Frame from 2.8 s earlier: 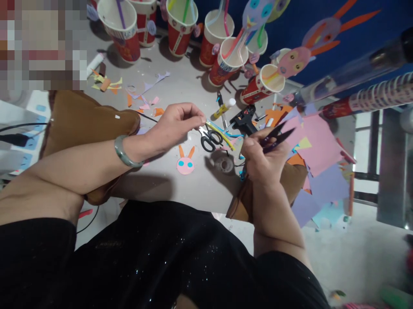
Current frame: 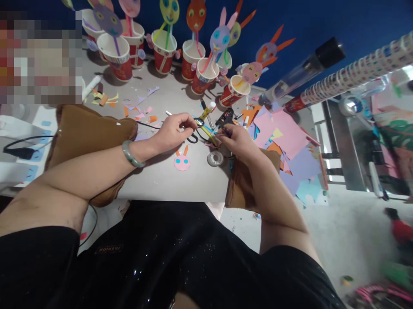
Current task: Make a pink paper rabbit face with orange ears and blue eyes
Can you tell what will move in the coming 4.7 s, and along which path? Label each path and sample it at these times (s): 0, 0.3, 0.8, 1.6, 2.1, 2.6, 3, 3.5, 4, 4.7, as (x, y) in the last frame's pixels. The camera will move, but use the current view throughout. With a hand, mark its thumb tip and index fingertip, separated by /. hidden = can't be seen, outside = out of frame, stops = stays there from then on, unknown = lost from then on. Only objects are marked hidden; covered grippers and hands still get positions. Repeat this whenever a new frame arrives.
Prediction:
purple-handled thread snips: (220, 134) (226, 118) (216, 120) (219, 121) (217, 124) (221, 124) (217, 125) (209, 158) (209, 157) (210, 146)
left hand: (191, 131)/(195, 130) (202, 134)/(200, 133) (196, 131)/(197, 133) (198, 131)/(197, 135) stops
right hand: (215, 135)/(217, 138) (205, 122)/(211, 129) (198, 124)/(203, 131) (203, 123)/(204, 130) (199, 131)/(205, 135) (202, 130)/(204, 131) (200, 129)/(205, 136) (199, 144)/(196, 142) (200, 144)/(198, 144) (199, 139)/(197, 136)

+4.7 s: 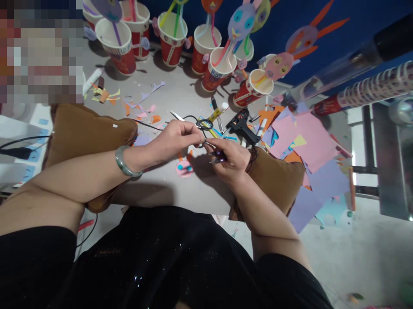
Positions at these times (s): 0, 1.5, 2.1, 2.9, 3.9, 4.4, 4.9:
purple-handled thread snips: (216, 156) (229, 132) (226, 134) (225, 135) (225, 134) (265, 123) (258, 139)
left hand: (203, 139)/(200, 145) (204, 139)/(200, 144) (204, 139)/(200, 144) (206, 139)/(202, 144) (203, 137)/(199, 142) (195, 131)/(196, 134) (187, 106)/(183, 119)
right hand: (204, 147)/(203, 143) (209, 135)/(211, 141) (205, 137)/(212, 146) (205, 137)/(211, 145) (207, 135)/(211, 142) (243, 119)/(240, 134) (247, 145)/(246, 134)

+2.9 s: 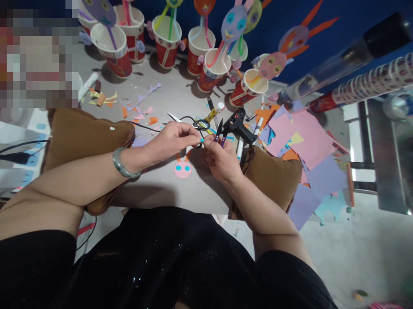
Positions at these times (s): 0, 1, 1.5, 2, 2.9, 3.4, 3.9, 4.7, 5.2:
purple-handled thread snips: (221, 135) (221, 134) (260, 122) (255, 138) (200, 149) (187, 148) (211, 141) (199, 138) (210, 112)
black-handled scissors: (193, 126) (193, 126) (193, 126) (193, 126) (193, 126) (193, 126) (193, 126) (187, 123) (184, 114)
left hand: (202, 139)/(199, 144) (200, 137)/(196, 143) (192, 131)/(192, 135) (183, 107)/(180, 120) (174, 106)/(165, 97) (164, 116)/(168, 113) (153, 110)/(159, 109) (157, 132)/(156, 138) (153, 136)/(153, 138)
right hand: (201, 137)/(207, 145) (203, 135)/(208, 142) (238, 119)/(236, 133) (244, 144)/(243, 134) (200, 151)/(197, 146) (189, 151)/(191, 144) (206, 143)/(205, 142) (200, 139)/(197, 137) (199, 120)/(197, 123)

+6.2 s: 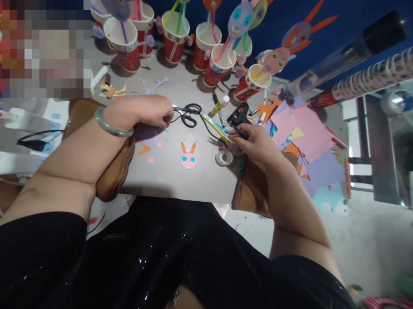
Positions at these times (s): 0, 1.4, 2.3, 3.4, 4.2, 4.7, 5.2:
purple-handled thread snips: (239, 130) (243, 129) (208, 126) (211, 123) (228, 118) (226, 119) (230, 119)
left hand: (162, 125)/(164, 128) (165, 124)/(166, 126) (171, 118)/(173, 122) (187, 124)/(188, 126) (199, 121)/(203, 123) (205, 126)/(204, 127) (203, 123)/(202, 124)
right hand: (230, 137)/(233, 140) (225, 135)/(225, 136) (196, 134)/(197, 136) (194, 132)/(197, 129) (206, 121)/(210, 128) (205, 124)/(211, 131) (206, 123)/(213, 132)

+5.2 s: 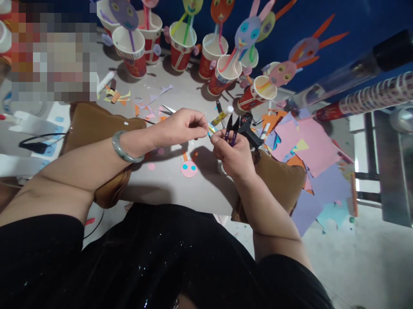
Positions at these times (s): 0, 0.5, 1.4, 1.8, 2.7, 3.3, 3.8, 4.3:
purple-handled thread snips: (232, 131) (232, 133) (232, 134) (228, 137) (223, 138) (216, 138) stops
tiny blue paper piece: (210, 134) (212, 135) (209, 125) (208, 140) (213, 129) stops
left hand: (205, 134)/(204, 135) (210, 135)/(205, 138) (210, 124)/(203, 130) (205, 141)/(204, 141) (211, 125)/(209, 129) stops
right hand: (208, 135)/(215, 143) (209, 137)/(214, 145) (208, 141)/(213, 147) (206, 145)/(212, 151) (231, 132)/(210, 144) (218, 136)/(206, 151) stops

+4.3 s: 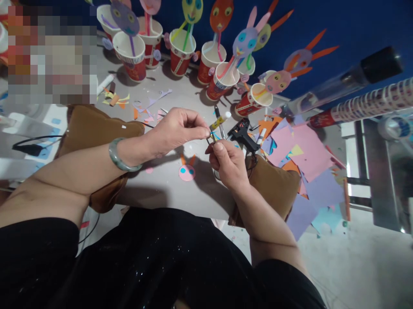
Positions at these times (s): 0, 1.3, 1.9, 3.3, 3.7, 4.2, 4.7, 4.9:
purple-handled thread snips: (214, 142) (214, 142) (214, 142) (230, 140) (227, 140) (226, 140) stops
tiny blue paper piece: (211, 134) (211, 134) (211, 135) (215, 142) (213, 144) (211, 146) stops
left hand: (209, 131)/(207, 134) (210, 132)/(207, 134) (208, 133)/(206, 136) (213, 142)/(210, 146) (214, 143)/(209, 145) (210, 147)/(207, 147) stops
right hand: (216, 140)/(207, 154) (217, 140)/(207, 154) (214, 142)/(207, 155) (213, 143)/(214, 147) (211, 144)/(214, 149) (209, 145)/(213, 150) stops

